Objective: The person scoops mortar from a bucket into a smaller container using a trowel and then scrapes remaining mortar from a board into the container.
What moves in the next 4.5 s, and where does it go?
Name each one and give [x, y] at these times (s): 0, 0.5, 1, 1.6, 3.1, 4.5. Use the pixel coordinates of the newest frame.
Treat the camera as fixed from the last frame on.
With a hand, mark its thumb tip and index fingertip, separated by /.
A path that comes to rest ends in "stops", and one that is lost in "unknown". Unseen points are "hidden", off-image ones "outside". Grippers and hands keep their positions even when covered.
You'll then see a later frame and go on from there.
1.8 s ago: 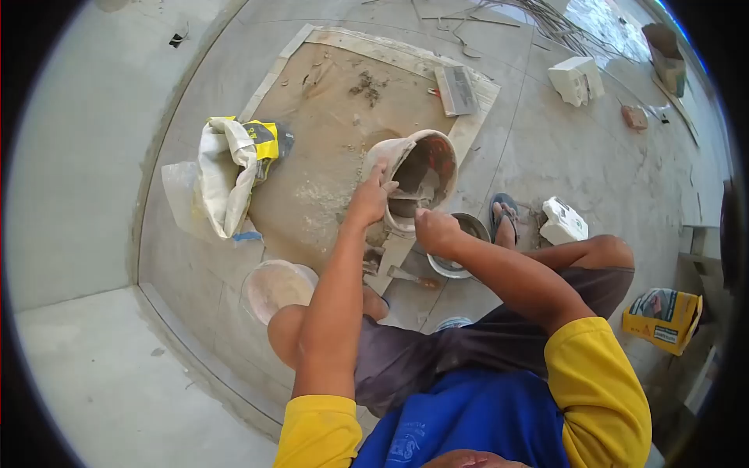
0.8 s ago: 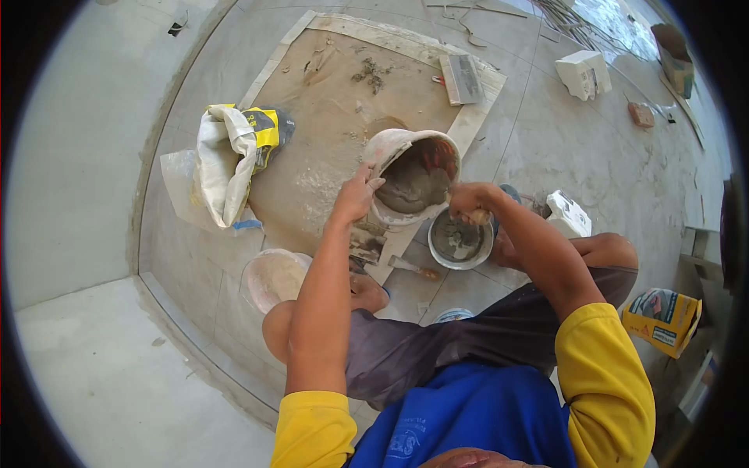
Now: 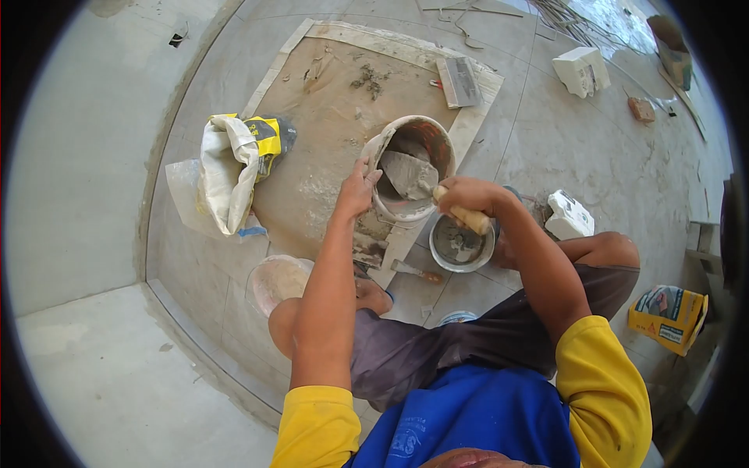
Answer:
wooden-handled mixing trowel: [429, 190] [430, 174] [430, 153] hidden [426, 169] [424, 211]
left hand: [379, 172]/[369, 161] [392, 174]/[381, 155] [394, 174]/[382, 158] [394, 175]/[381, 157] [396, 170]/[384, 151] [381, 175]/[373, 162]
right hand: [444, 208]/[440, 205] [449, 196]/[448, 193] [441, 180]/[441, 177] unknown

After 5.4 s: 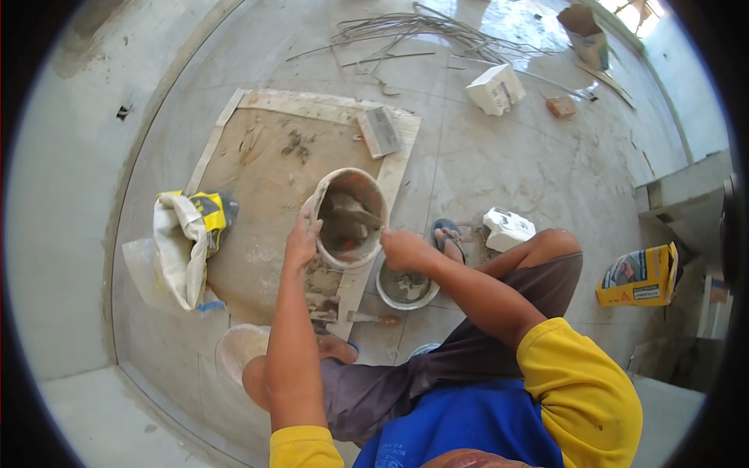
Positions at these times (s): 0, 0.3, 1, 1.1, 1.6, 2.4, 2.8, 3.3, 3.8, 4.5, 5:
wooden-handled mixing trowel: [369, 221] [361, 240] [391, 209] [387, 216] [382, 221] [394, 222] [392, 220] [391, 222] [391, 219] [388, 221] [381, 220]
left hand: [320, 222]/[311, 215] [317, 219]/[309, 212] [298, 214]/[295, 209] [296, 216]/[292, 211] [292, 216]/[288, 212] unknown
right hand: [394, 252]/[391, 242] [392, 258]/[386, 249] [437, 229]/[428, 225] [434, 227]/[427, 225] [421, 233]/[410, 224] [431, 231]/[419, 219] [429, 229]/[417, 219] [428, 230]/[417, 220] [426, 229]/[416, 217] stops

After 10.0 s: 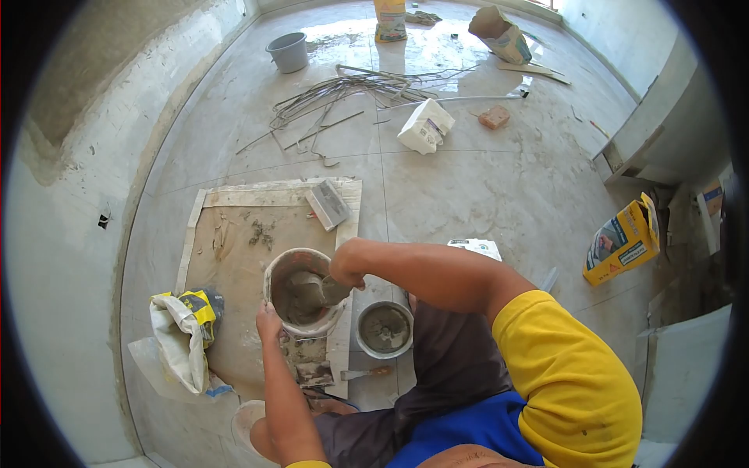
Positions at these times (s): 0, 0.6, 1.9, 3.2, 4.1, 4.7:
wooden-handled mixing trowel: [334, 290] [318, 279] [327, 290] stops
right hand: [366, 287]/[357, 279] [351, 285]/[345, 277] stops

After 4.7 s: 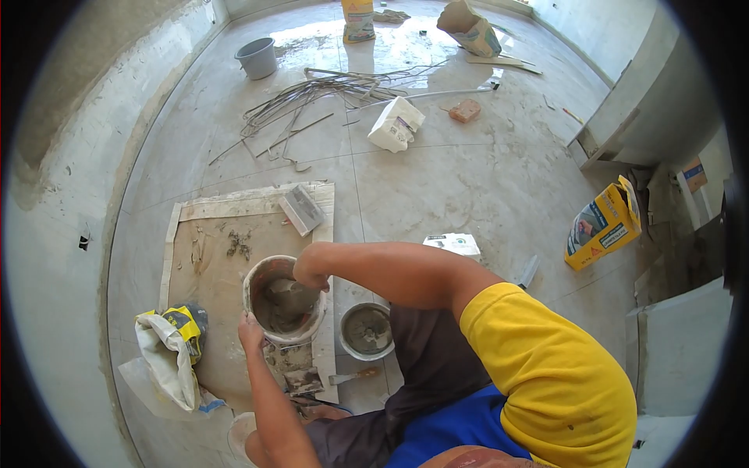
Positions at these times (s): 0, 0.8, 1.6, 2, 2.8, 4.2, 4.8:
wooden-handled mixing trowel: [301, 296] [302, 296] [312, 297] [317, 294] [309, 295] [304, 301] [300, 303]

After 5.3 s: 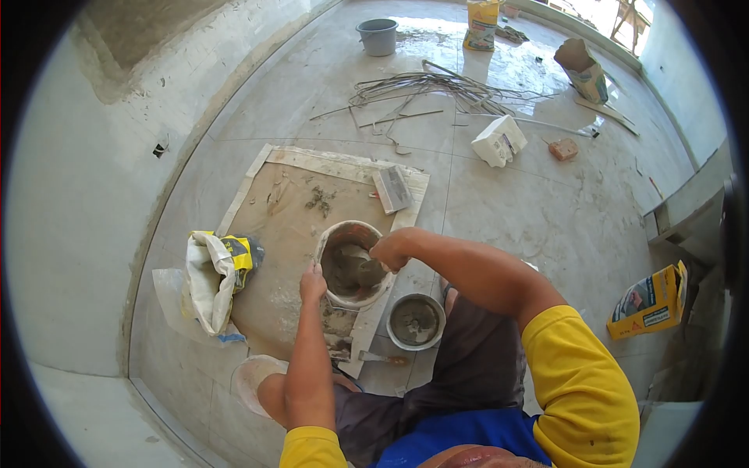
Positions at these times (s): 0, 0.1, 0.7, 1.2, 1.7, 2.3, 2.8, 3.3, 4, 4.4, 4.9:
right hand: [394, 271]/[392, 264] [390, 269]/[388, 262] [382, 282]/[377, 279] unknown

